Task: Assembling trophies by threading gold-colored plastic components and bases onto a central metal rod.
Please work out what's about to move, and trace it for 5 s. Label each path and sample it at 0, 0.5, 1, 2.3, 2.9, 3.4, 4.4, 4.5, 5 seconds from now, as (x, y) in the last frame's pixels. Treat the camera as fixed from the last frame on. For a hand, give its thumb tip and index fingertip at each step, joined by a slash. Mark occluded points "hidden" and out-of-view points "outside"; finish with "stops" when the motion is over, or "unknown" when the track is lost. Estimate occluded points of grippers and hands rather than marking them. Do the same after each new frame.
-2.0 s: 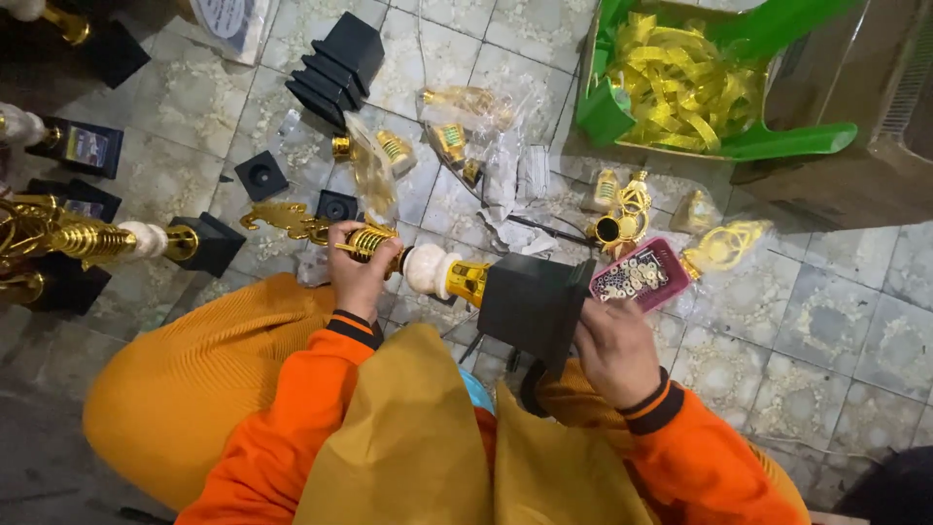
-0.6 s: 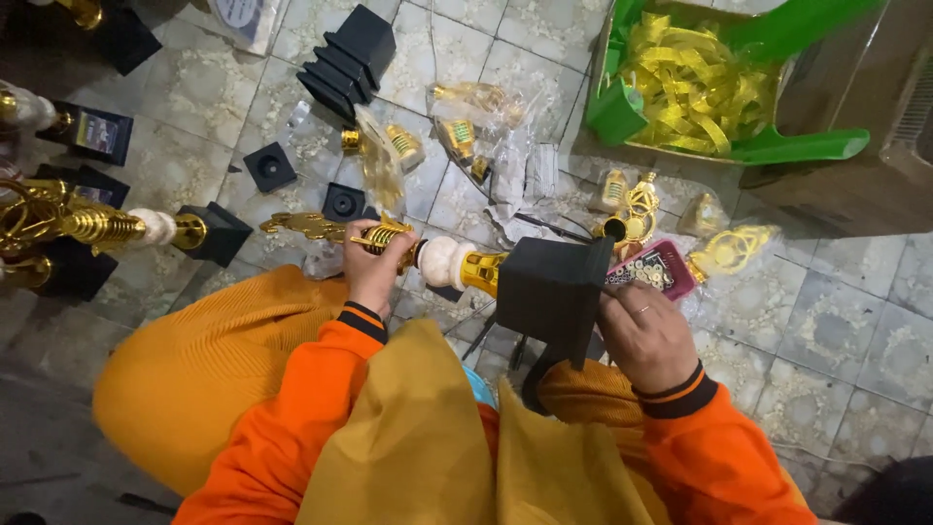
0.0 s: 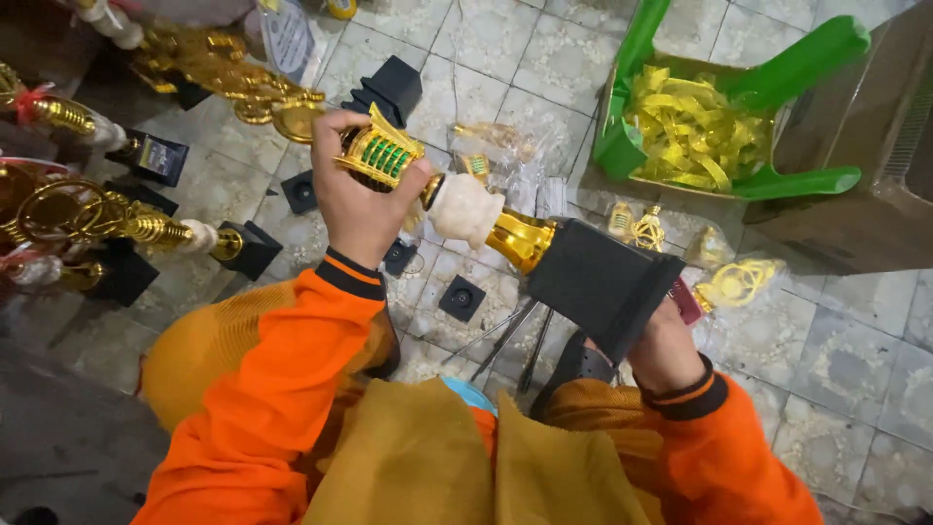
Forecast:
gold footballer trophy with black base: (455, 206) (440, 207) (434, 227) (423, 246) (404, 241) (407, 239) (431, 242) stops
long black T-handle socket wrench: (542, 332) (542, 332) (542, 332) (542, 332) (542, 332) (533, 243) (860, 322) (850, 346) (810, 361)
left hand: (428, 155)/(369, 122) (408, 165)/(355, 139) (406, 184)/(353, 159) (400, 222)/(376, 227) (387, 219)/(370, 229) (389, 217)/(369, 224) (401, 224)/(399, 231) stops
right hand: (622, 302)/(613, 302) (604, 302)/(628, 281) (592, 306)/(593, 303) (600, 223)/(599, 223) (570, 293)/(570, 289) (562, 293)/(582, 300) outside outside outside

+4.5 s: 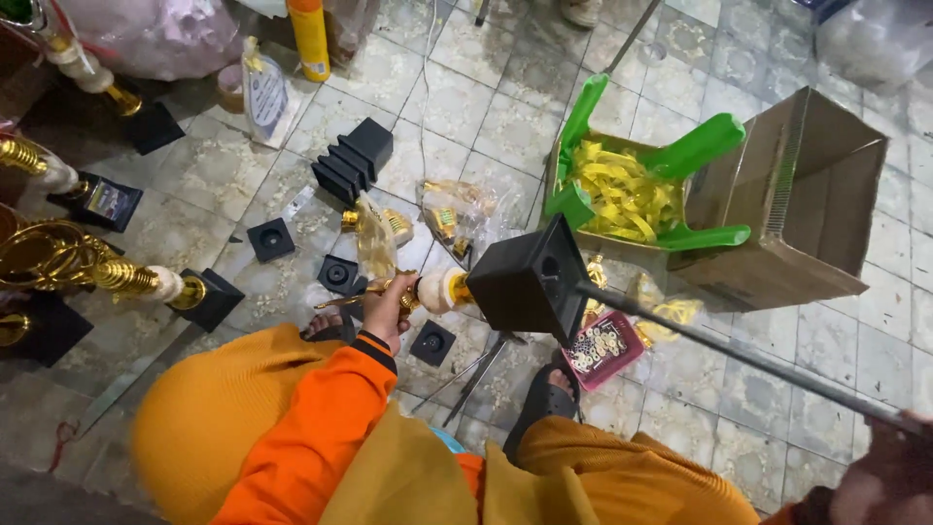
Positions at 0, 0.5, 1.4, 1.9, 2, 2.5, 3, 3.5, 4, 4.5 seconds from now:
long black T-handle socket wrench: (773, 367) (754, 376) (747, 368) (737, 358) (735, 363) (729, 365) (728, 363) (729, 364) (725, 354) (726, 352)
left hand: (408, 274)/(402, 282) (407, 278)/(400, 284) (405, 281)/(385, 274) (402, 281)/(383, 275) (403, 281)/(383, 275) (405, 285)/(386, 278) (409, 285)/(388, 279) (410, 287)/(390, 280) stops
right hand: (930, 454)/(929, 430) (921, 451)/(911, 437) (895, 385)/(875, 388) (827, 379)/(841, 366) (841, 369)/(839, 386) (790, 392)/(847, 351) (775, 391)/(817, 353) (770, 382)/(808, 354) (748, 360)/(779, 353) (741, 351)/(766, 356)

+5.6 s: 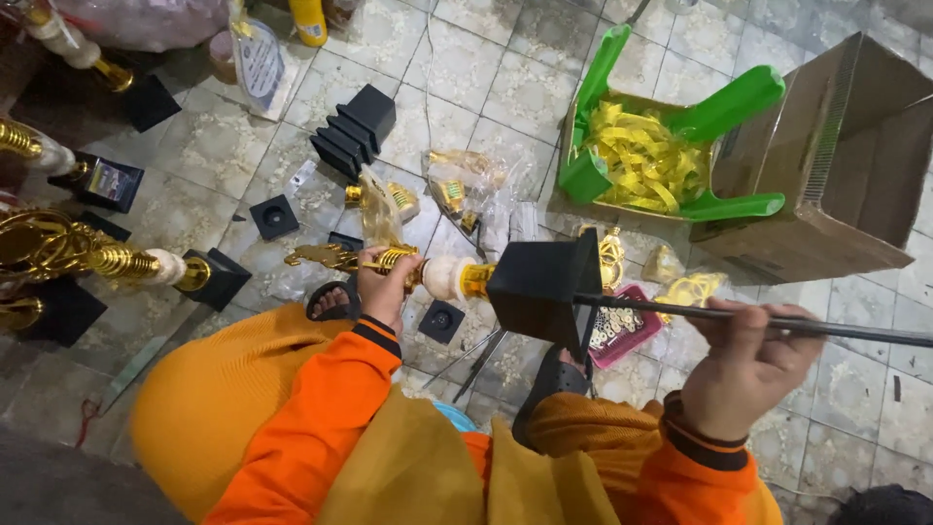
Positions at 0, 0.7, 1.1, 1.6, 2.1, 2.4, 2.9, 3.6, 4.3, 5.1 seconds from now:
gold footballer trophy with black base: (439, 277) (409, 254) (436, 250) (472, 268) (533, 306) (514, 306) (500, 294) (476, 271) (437, 269) (487, 299)
long black T-handle socket wrench: (758, 319) (520, 376) (489, 357) (504, 388) stops
left hand: (413, 260)/(389, 249) (387, 234)/(365, 237) (425, 228)/(375, 183) (479, 269)/(501, 197) (570, 349)/(459, 187) (556, 322)/(537, 258) (537, 288)/(519, 219) (520, 261)/(489, 217) (487, 259)/(456, 213) (508, 279)/(504, 237)
right hand: (756, 310)/(777, 310) (525, 353)/(518, 344) (417, 244)/(418, 240) (519, 270)/(505, 264) (524, 357)/(517, 338) (484, 354)/(484, 320) (477, 348)/(489, 297) (587, 203)/(569, 197) (520, 484)/(505, 454) (471, 348)/(476, 299)

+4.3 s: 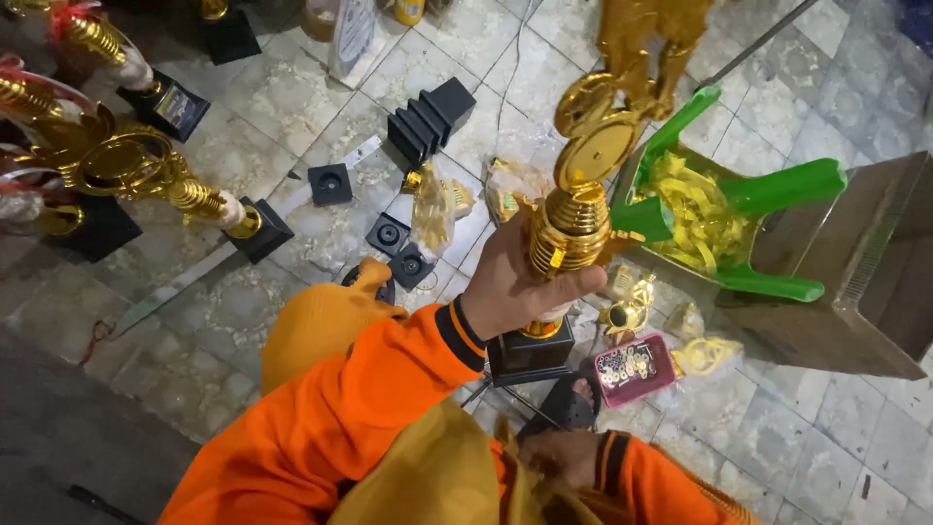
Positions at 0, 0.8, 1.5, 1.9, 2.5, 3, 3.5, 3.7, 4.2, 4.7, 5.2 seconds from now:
gold footballer trophy with black base: (554, 284) (562, 317) (575, 322) (560, 322) (541, 305) (498, 290) (482, 291) (478, 290) stops
left hand: (616, 288)/(587, 232) (600, 306)/(598, 260) (620, 349)/(594, 306) (613, 359)/(581, 305) (584, 346)/(563, 271) (546, 342)/(546, 285) (519, 333)/(531, 282) (511, 327)/(525, 279) (499, 322)/(518, 272) stops
right hand: (535, 503)/(521, 469) (529, 361)/(544, 312) (647, 299)/(651, 292) (623, 341)/(629, 292) (825, 340)/outside (746, 372)/(755, 359) (725, 383)/(725, 376) (711, 390)/(706, 387) (704, 400)/(717, 378) (692, 393)/(697, 371) (714, 382)/(719, 346)

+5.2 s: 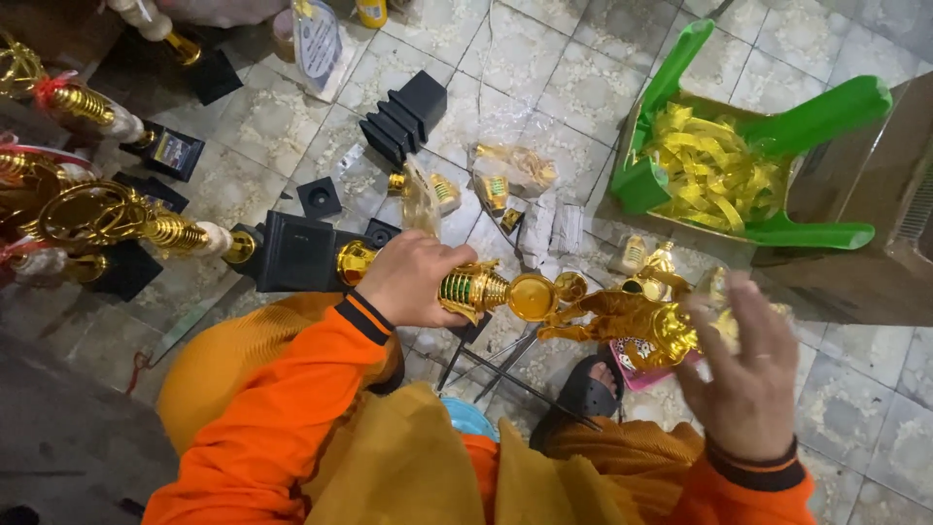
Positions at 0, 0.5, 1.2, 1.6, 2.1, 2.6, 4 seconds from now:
gold footballer trophy with black base: (429, 281) (433, 288) (435, 276) (428, 282) (427, 280) (431, 277) (517, 319)
left hand: (466, 313)/(466, 263) (468, 313)/(467, 273) (453, 294)/(468, 258) (458, 311)/(463, 266) (461, 307)/(466, 264) (471, 310)/(473, 257) (569, 344)/(548, 302)
right hand: (692, 343)/(682, 303) (691, 321)/(696, 277) (650, 340)/(658, 352) (719, 328)/(705, 305) (669, 360)/(661, 327) (666, 335)/(661, 365) (602, 318)/(621, 265)

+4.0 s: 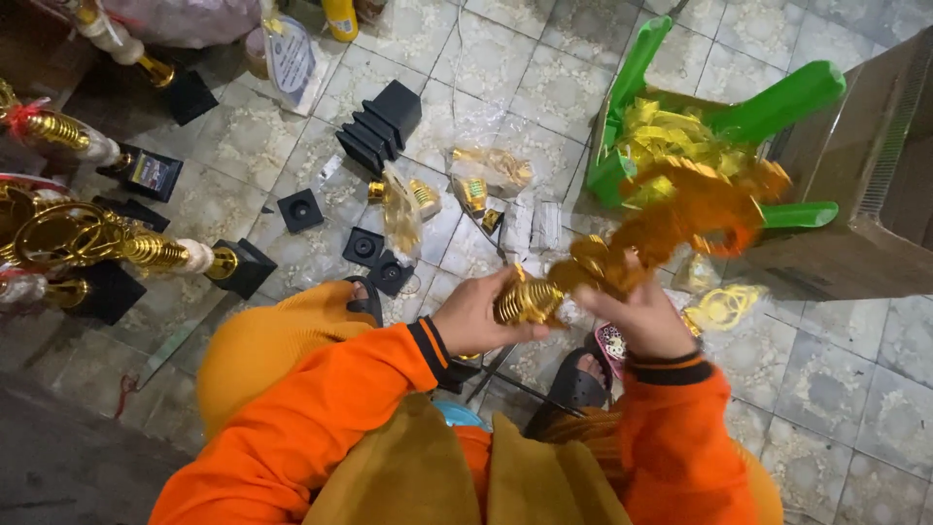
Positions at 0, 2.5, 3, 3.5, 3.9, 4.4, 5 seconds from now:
gold footballer trophy with black base: (499, 311) (535, 319) (536, 320) (539, 322) (551, 326) (532, 306) (511, 283)
left hand: (547, 330)/(528, 293) (568, 347)/(554, 300) (568, 345)/(555, 299) (569, 348)/(559, 303) (563, 357)/(564, 308) (571, 326)/(543, 285) (530, 243)/(516, 214)

